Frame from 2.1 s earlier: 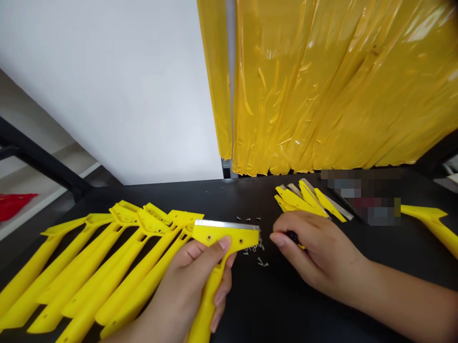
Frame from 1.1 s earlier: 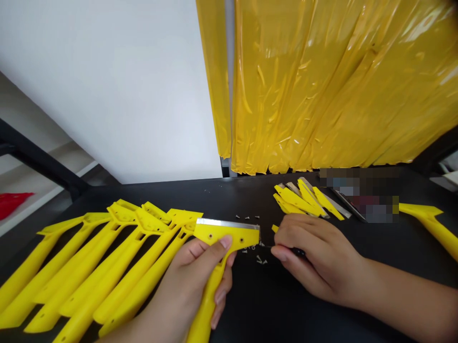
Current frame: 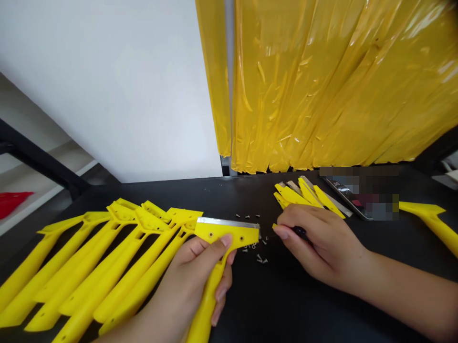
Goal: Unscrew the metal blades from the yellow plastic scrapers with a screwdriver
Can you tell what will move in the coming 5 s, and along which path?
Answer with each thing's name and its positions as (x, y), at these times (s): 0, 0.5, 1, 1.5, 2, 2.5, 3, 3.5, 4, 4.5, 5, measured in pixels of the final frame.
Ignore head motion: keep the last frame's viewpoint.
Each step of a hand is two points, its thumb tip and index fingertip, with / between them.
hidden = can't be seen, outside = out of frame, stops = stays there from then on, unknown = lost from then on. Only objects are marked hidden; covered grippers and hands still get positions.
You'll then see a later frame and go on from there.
yellow scraper with metal blade: (216, 271) (220, 277) (225, 287) (224, 286) (211, 280) stops
red and black screwdriver: (297, 232) (301, 248) (308, 277) (290, 261) (280, 250) (280, 247) (278, 249) (277, 243) stops
left hand: (229, 232)/(232, 268) (236, 238)/(233, 271) (244, 246)/(239, 280) (242, 243)/(234, 276) (235, 233)/(223, 267) (236, 233)/(221, 270) (235, 234)/(222, 270) (236, 232)/(221, 269) stops

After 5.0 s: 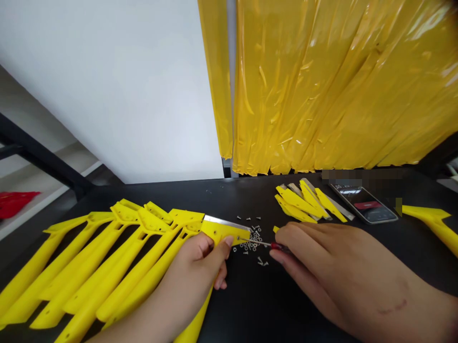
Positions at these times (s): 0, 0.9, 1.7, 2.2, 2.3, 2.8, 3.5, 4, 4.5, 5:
yellow scraper with metal blade: (212, 283) (212, 282) (209, 276) (206, 271) (207, 268) (209, 253) (212, 254) (214, 257) (221, 267) (220, 268)
red and black screwdriver: (276, 246) (274, 245) (273, 241) (274, 237) (274, 235) hidden hidden hidden hidden hidden
left hand: (236, 234)/(224, 267) (236, 232)/(221, 262) (234, 231)/(223, 263) (230, 228)/(219, 265) (230, 226)/(222, 257) (217, 215)/(221, 229) (220, 218)/(221, 235) (221, 219)/(222, 240) (231, 228)/(231, 257) (234, 232)/(231, 255)
right hand: (282, 249)/(289, 261) (280, 247)/(288, 257) (281, 246)/(287, 260) (278, 241)/(285, 249) (279, 245)/(281, 247) (290, 250)/(266, 249) (269, 250)/(267, 257) (264, 254)/(265, 257) (265, 253)/(264, 254) (267, 256)/(265, 258)

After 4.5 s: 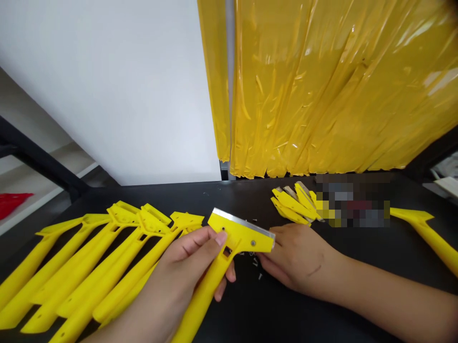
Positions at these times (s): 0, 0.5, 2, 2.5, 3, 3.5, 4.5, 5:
yellow scraper with metal blade: (218, 267) (217, 268) (220, 277) (246, 303) (237, 294) (229, 285) (216, 267) (209, 262)
red and black screwdriver: hidden hidden hidden hidden hidden hidden (281, 224) (295, 256)
left hand: (229, 229)/(228, 257) (231, 233)/(228, 256) (238, 240)/(234, 268) (259, 276)/(256, 299) (254, 265)/(250, 258) (248, 255)/(245, 243) (230, 233)/(228, 247) (220, 222)/(222, 234)
right hand: (261, 254)/(260, 255) (263, 257)/(261, 260) (266, 260)/(268, 266) (255, 259)/(261, 266) (259, 242)/(263, 262) (262, 244)/(252, 254) (273, 213)/(267, 219) (275, 259)/(279, 264)

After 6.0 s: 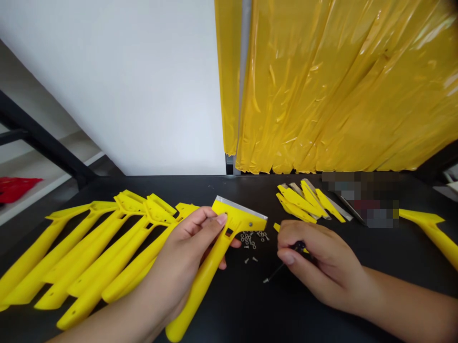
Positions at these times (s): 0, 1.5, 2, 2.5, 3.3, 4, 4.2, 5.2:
yellow scraper with metal blade: (218, 251) (243, 287) (244, 287) (227, 261) (215, 261) (216, 262) (216, 261) (217, 247)
red and black screwdriver: (295, 249) (320, 288) (303, 280) (282, 239) (275, 231) (275, 231) (274, 225) (269, 234)
left hand: (229, 214)/(230, 226) (266, 256)/(258, 268) (264, 253)/(259, 267) (240, 226)/(233, 238) (230, 221)/(221, 234) (229, 221)/(222, 234) (229, 221)/(221, 235) (228, 225)/(225, 234)
right hand: (278, 255)/(286, 261) (332, 335)/(337, 326) (296, 304)/(306, 308) (286, 247)/(294, 256) (279, 238)/(279, 235) (279, 237)/(278, 233) (279, 233)/(277, 227) (273, 235)/(278, 252)

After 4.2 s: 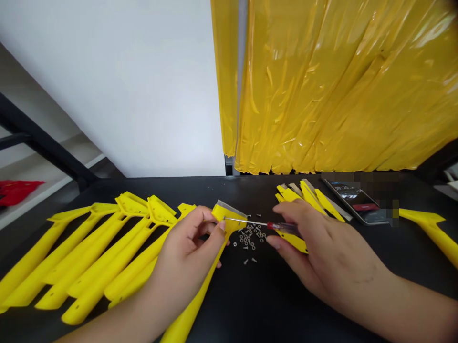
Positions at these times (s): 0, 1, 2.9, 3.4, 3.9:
yellow scraper with metal blade: (214, 262) (216, 248) hidden outside outside
red and black screwdriver: (272, 226) (267, 235) hidden hidden (259, 257)
yellow scraper handle without blade: (437, 233) (437, 233) (437, 233) (343, 249) (229, 267)
left hand: (227, 222)/(220, 236) (226, 226)/(223, 235) (248, 241)/(251, 237) (252, 255)/(261, 255) (218, 232)/(244, 231)
right hand: (277, 234)/(275, 228) (271, 236)/(276, 253) unknown

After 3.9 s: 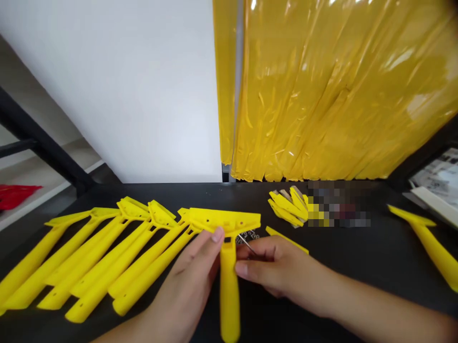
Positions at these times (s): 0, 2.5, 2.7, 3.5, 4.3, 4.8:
red and black screwdriver: (253, 251) (327, 181) (273, 241) (268, 277) (300, 196) (285, 202)
yellow scraper handle without blade: (228, 255) hidden (224, 244) (224, 252) (225, 253) (228, 262)
yellow plastic cover plate: hidden (298, 188) (293, 237) (259, 268) (271, 286) (271, 286)
flat metal blade: hidden hidden hidden hidden (296, 201) (272, 219)
right hand: (233, 269)/(239, 284) (303, 194)/(307, 200) (284, 233)/(287, 236) (271, 279)/(269, 279) (293, 199)/(301, 200) (271, 212)/(277, 217)

